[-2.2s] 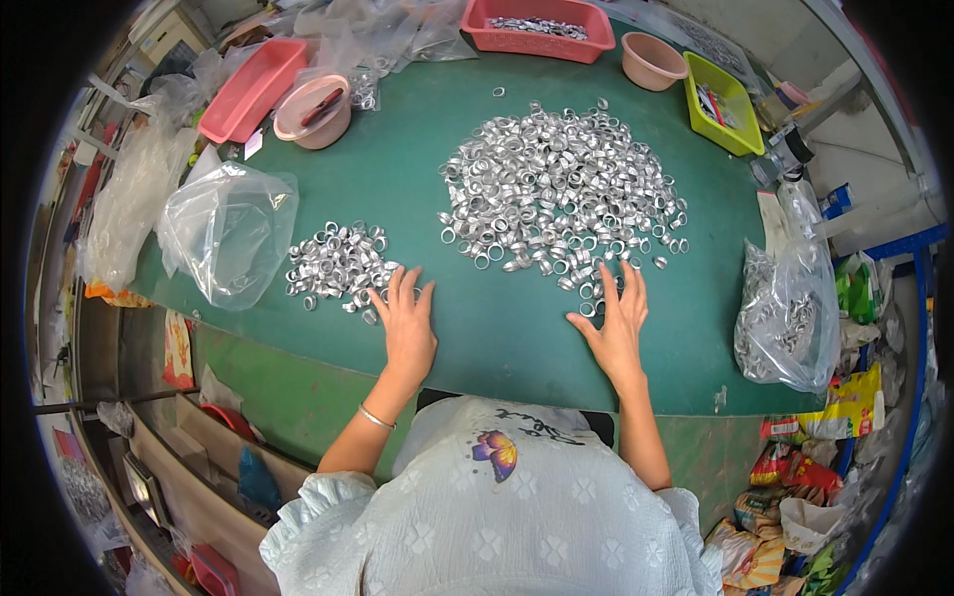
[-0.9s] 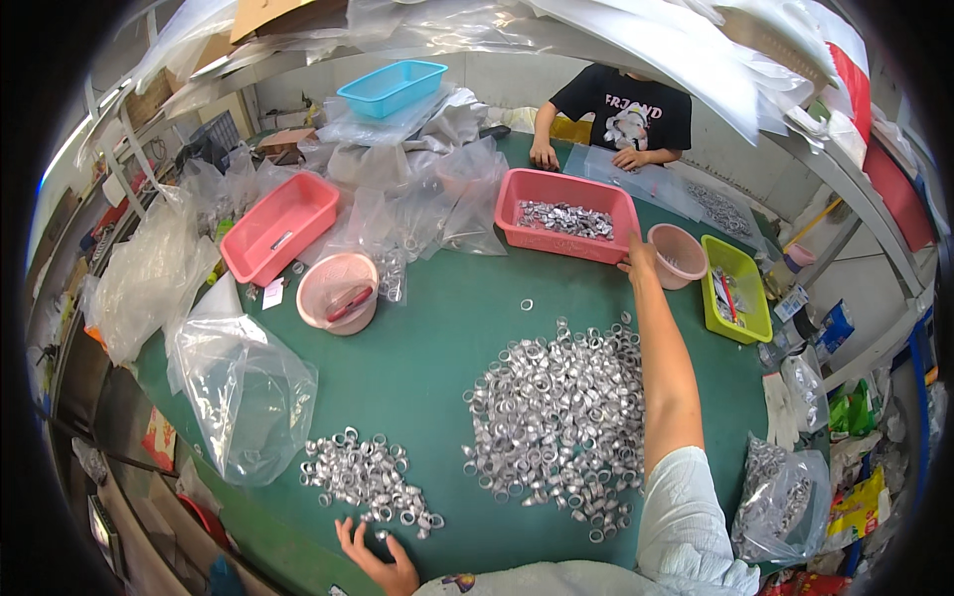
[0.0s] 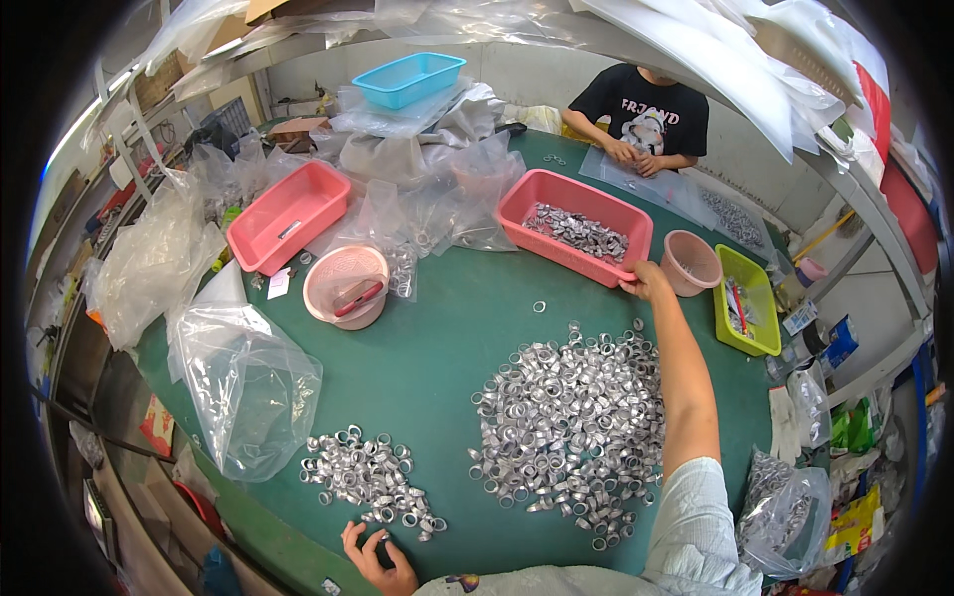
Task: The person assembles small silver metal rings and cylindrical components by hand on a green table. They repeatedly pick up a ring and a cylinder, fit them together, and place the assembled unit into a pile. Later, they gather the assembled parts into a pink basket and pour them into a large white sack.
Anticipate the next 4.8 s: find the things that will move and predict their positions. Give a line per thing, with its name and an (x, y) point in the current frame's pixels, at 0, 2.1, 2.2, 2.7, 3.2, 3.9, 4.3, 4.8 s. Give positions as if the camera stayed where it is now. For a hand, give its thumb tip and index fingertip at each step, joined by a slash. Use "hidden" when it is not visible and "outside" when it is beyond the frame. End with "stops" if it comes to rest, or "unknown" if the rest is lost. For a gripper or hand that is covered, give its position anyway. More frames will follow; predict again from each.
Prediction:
large pink mesh basket: (575, 228) (578, 562) (578, 569) (556, 588) outside outside outside outside
left hand: (389, 548)/(383, 536) outside/(441, 551) outside/(437, 567) outside/(399, 591) unknown
right hand: (622, 264)/(621, 266) outside/(651, 576) outside/(648, 577) outside/(639, 588) outside outside outside outside

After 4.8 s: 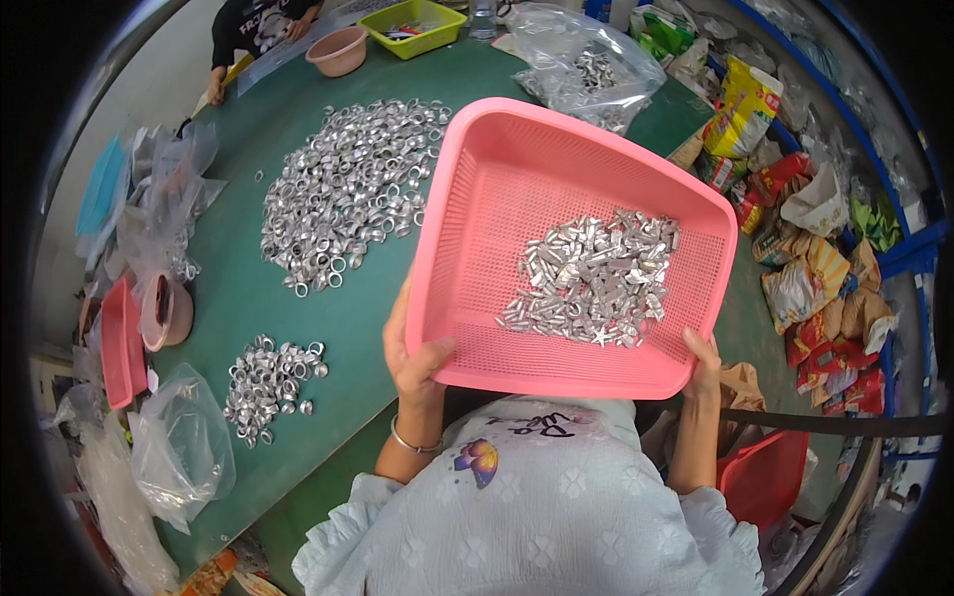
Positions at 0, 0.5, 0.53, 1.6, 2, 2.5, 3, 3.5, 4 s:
large pink mesh basket: (566, 256) (567, 257) (568, 257) (716, 233) (805, 310) (840, 505) (832, 558) (804, 579) (811, 581)
left hand: (446, 350)/(426, 258) (441, 295)/(444, 214) (444, 289)/(447, 210) (659, 100)/(681, 103) (808, 169)/(804, 172) (885, 382)/(883, 386) (881, 413)/(879, 416) (848, 538)/(844, 537) (821, 563)/(821, 560)
right hand: (686, 329)/(669, 300) (633, 357)/(634, 323) (630, 359)/(631, 325) (679, 360)/(680, 348) (776, 370)/(778, 368) (821, 502)/(817, 505) (834, 539)/(827, 543) (818, 563)/(805, 571) (826, 578)/(813, 583)

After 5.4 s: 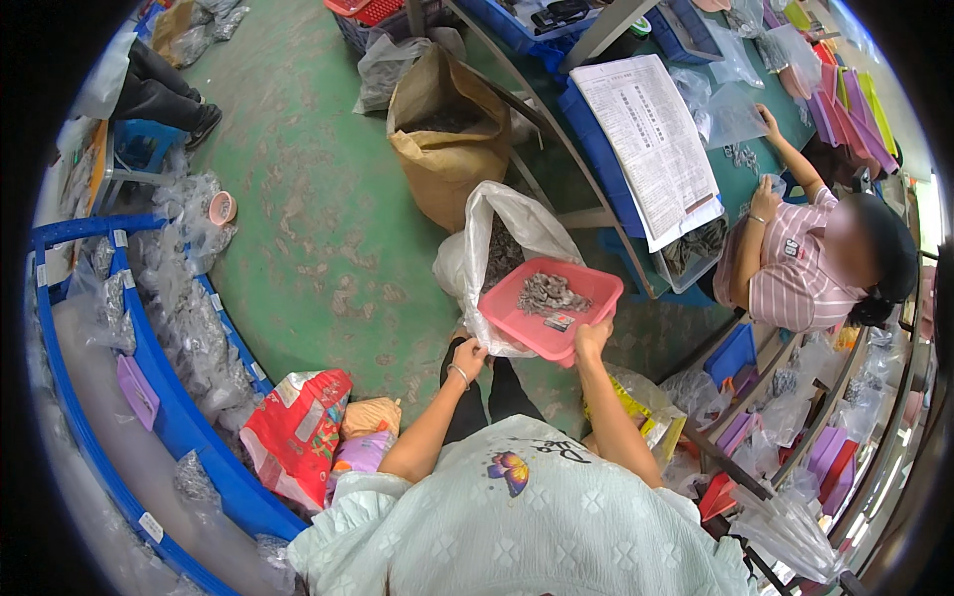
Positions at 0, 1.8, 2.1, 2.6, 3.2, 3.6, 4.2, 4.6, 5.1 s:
large pink mesh basket: (550, 308) (549, 278) (552, 276) (576, 291) (616, 434) (633, 575) (643, 592) (654, 595) (719, 566)
large white woven sack: (504, 261) (509, 260) (507, 256) (511, 259) (527, 278) (527, 278) hidden hidden hidden
left hand: (486, 348)/(480, 349) (501, 277)/(504, 280) (493, 267)/(497, 268) (504, 291)/(513, 288) (561, 450)/(572, 442) (627, 503)/(616, 481) (629, 569)/(635, 563) (651, 579)/(659, 573) (713, 563)/(719, 555)
right hand: (583, 325)/(607, 305) (523, 241)/(534, 256) (520, 231)/(531, 248) (535, 260)/(547, 278) (615, 447)/(613, 454) (605, 577)/(598, 577) outside outside (695, 580)/(694, 578)

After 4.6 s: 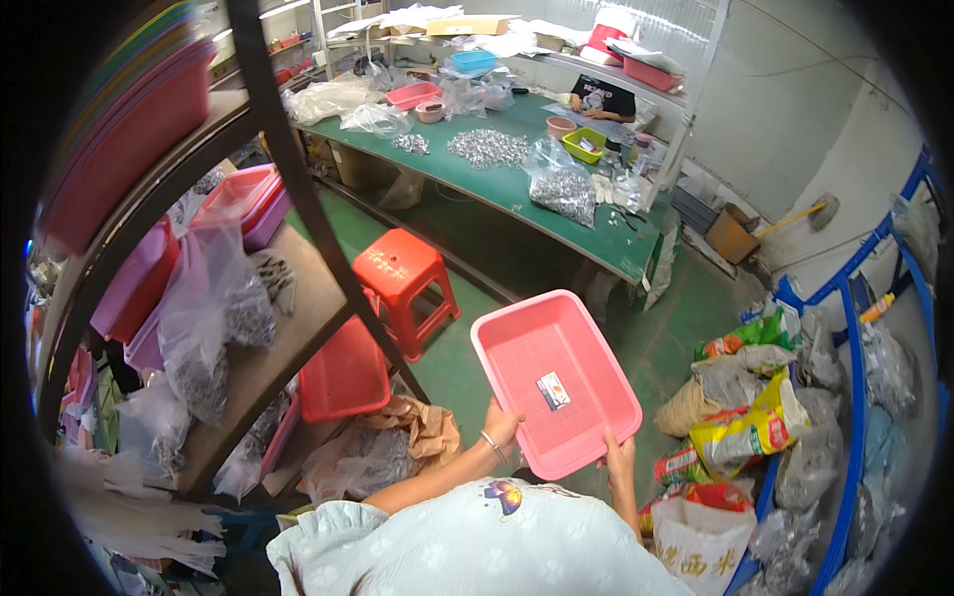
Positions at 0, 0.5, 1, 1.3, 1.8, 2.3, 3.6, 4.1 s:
large pink mesh basket: (556, 383) (479, 222) (489, 118) (512, 115) stops
left hand: (521, 416)/(512, 391) (473, 249)/(459, 247) (452, 190)/(439, 190) (443, 200)/(439, 199) (448, 167)/(447, 160) (454, 166)/(456, 153) (433, 173)/(439, 166) (431, 177)/(437, 171)
right hand: (607, 430)/(609, 427) (528, 250)/(530, 251) (521, 132)/(518, 138) (532, 124)/(531, 130) (538, 132)/(543, 136) (499, 157)/(509, 148) (464, 286)/(466, 298) (463, 265)/(465, 275)

